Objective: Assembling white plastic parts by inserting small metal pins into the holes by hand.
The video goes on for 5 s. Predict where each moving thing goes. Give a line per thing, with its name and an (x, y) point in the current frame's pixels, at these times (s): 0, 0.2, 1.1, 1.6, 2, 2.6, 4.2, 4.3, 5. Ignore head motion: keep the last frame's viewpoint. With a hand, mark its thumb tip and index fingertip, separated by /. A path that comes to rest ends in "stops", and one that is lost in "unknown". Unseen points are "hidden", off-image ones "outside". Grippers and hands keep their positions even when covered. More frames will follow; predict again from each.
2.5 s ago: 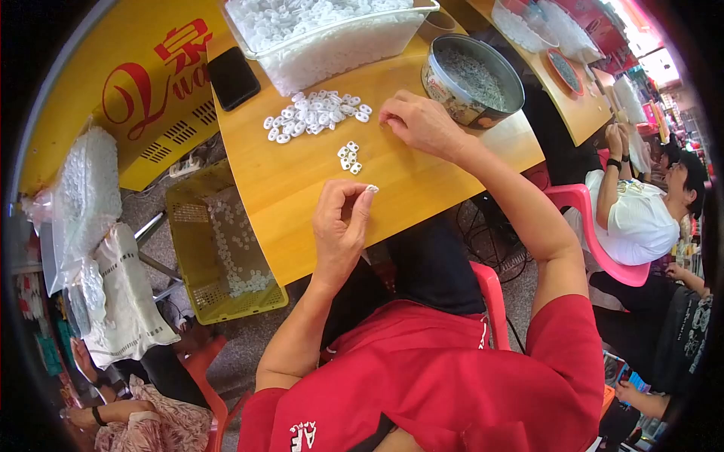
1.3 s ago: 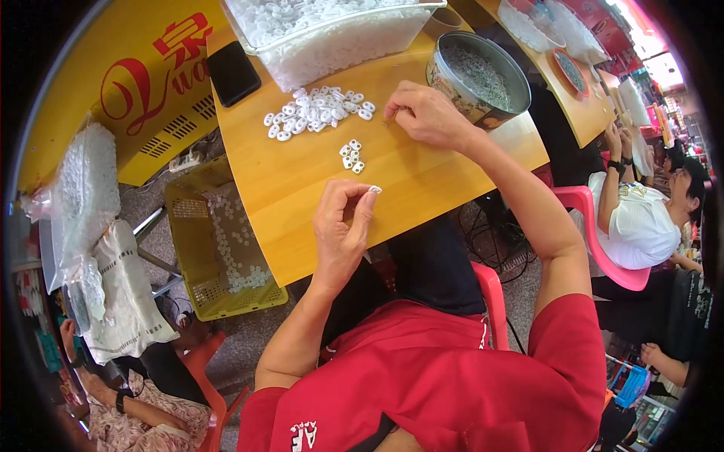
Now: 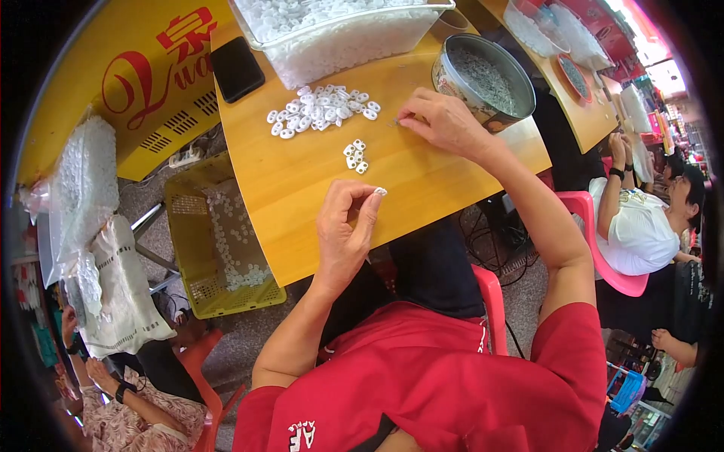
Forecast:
white plastic two-hole part: hidden (382, 193) (381, 195) (381, 194) (381, 193) hidden (377, 192) (374, 191) (332, 183)

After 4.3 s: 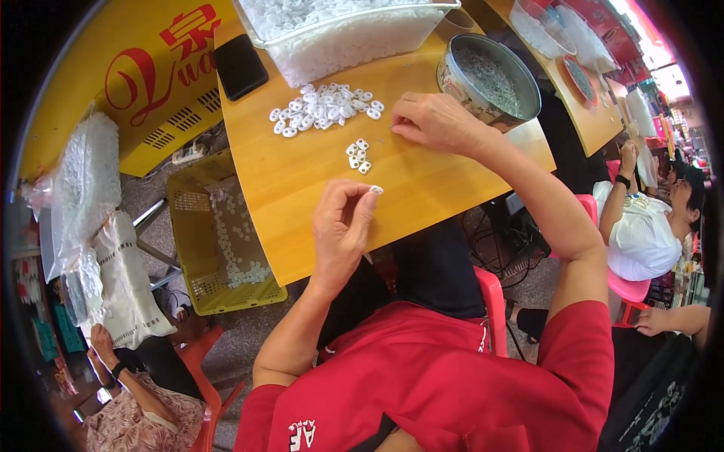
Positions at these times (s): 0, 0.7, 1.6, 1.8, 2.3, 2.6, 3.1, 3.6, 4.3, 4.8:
white plastic two-hole part: (377, 190) (337, 181) stops
left hand: (373, 196)/(372, 194) (324, 183)/(313, 186) (405, 112)/(401, 112) (408, 112)/(403, 115) (365, 128)/(361, 128) (360, 150)/(355, 149) (370, 155)/(365, 154) (370, 132)/(366, 134) (364, 130)/(359, 130) (373, 121)/(368, 120)
right hand: (401, 126)/(404, 122) (402, 122)/(409, 122) (416, 108)/(413, 113) (416, 110)/(412, 116) (425, 132)/(427, 127) (415, 131)/(416, 126) (400, 117)/(403, 113) (398, 113)/(405, 109) stops

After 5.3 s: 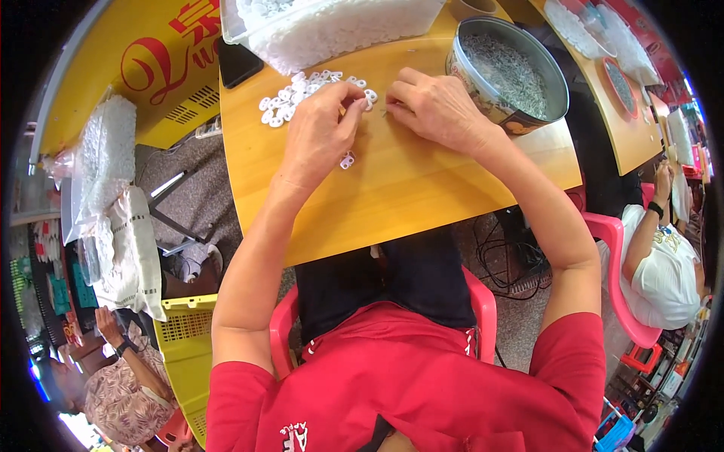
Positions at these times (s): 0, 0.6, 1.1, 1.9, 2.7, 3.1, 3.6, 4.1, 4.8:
left hand: (362, 102)/(358, 100) (349, 109)/(344, 109) (351, 116)/(347, 115) (281, 168)/(282, 164) (280, 176)/(281, 174) (280, 176)/(283, 174) (282, 178)/(284, 175) (285, 179)/(287, 178) (284, 183)/(285, 179)
right hand: (394, 106)/(400, 98) (389, 104)/(399, 98) (414, 98)/(418, 91) (416, 96)/(416, 90) (395, 140)/(389, 132) (410, 87)/(403, 82) (433, 90)/(428, 81) (452, 116)/(444, 101) (449, 119)/(445, 108)

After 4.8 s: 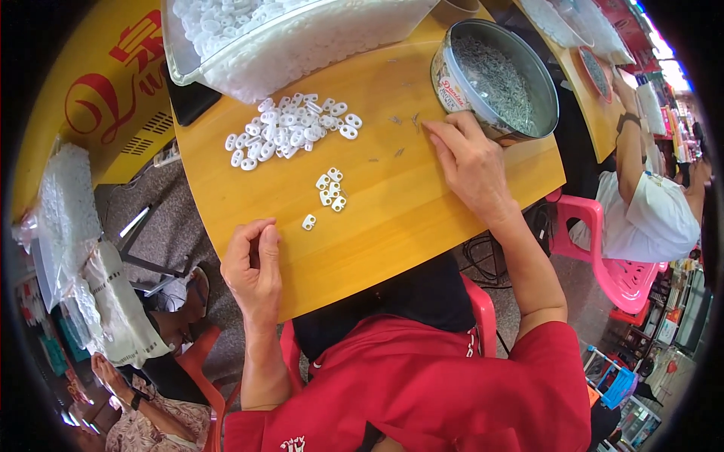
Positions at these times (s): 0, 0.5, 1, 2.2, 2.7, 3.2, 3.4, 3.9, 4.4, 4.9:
left hand: (269, 230)/(270, 224) (269, 229)/(270, 223) (270, 229)/(270, 222) (270, 228)/(270, 224) (270, 227)/(270, 222) (268, 229)/(268, 225) (271, 250)/(274, 241) (372, 433)/outside (396, 428)/outside (379, 344)/(406, 317)
right hand: (438, 137)/(433, 125) (426, 145)/(424, 135) (405, 122)/(405, 114) (415, 131)/(405, 121) (400, 113)/(404, 109) (405, 102)/(407, 96) (425, 129)/(419, 119) (428, 139)/(405, 122) (447, 139)/(428, 118) (449, 149)/(436, 134)

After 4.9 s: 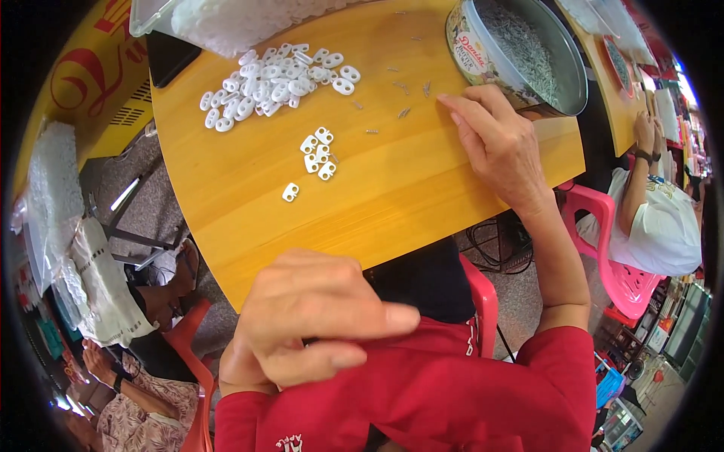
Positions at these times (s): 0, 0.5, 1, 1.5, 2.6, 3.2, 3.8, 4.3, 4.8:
small metal spring pin: (428, 89) (425, 89) (422, 92) (424, 101) (426, 123) hidden hidden hidden hidden
left hand: (367, 356)/(404, 325) (358, 278)/(379, 243) (356, 274)/(379, 242) (357, 277)/(369, 244) (359, 260)/(375, 238) (410, 205)/(412, 194) (325, 236)/(329, 220) (293, 190)/(287, 180) (294, 182)/(285, 173)
right hand: (464, 117)/(450, 98) (438, 99)/(440, 88) (436, 96)/(440, 89) (449, 106)/(444, 95) (444, 128)/(450, 120) (447, 109)/(453, 103) (420, 129)/(415, 119) (356, 169)/(354, 159) (355, 166)/(355, 159)

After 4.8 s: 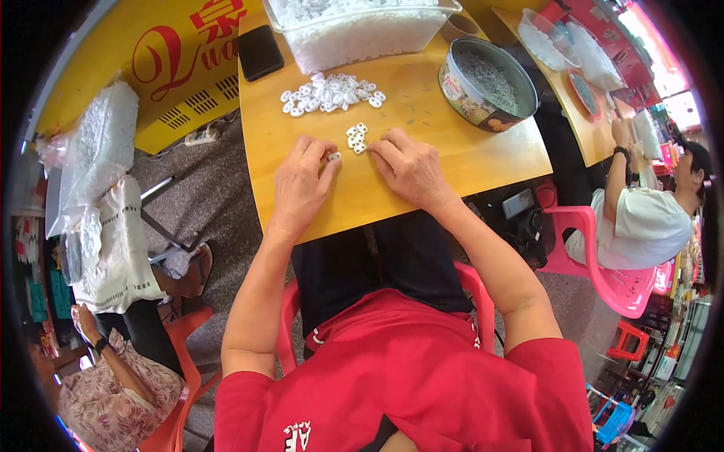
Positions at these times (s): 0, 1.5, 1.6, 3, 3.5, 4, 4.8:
white plastic two-hole part: (334, 156) (374, 143) (380, 146) (388, 187) (391, 176) (385, 172) (360, 167)
left hand: (335, 159)/(330, 153) (362, 148)/(361, 138) (367, 151)/(367, 141) (382, 197)/(382, 184) (383, 188)/(380, 175) (383, 182)/(381, 176) (358, 176)/(356, 172)
right hand: (378, 154)/(378, 149) (425, 213)/(417, 207) (428, 201)/(421, 194) (396, 187)/(391, 185) (401, 175)/(392, 179) (398, 172)/(390, 169) (397, 152)/(392, 145)

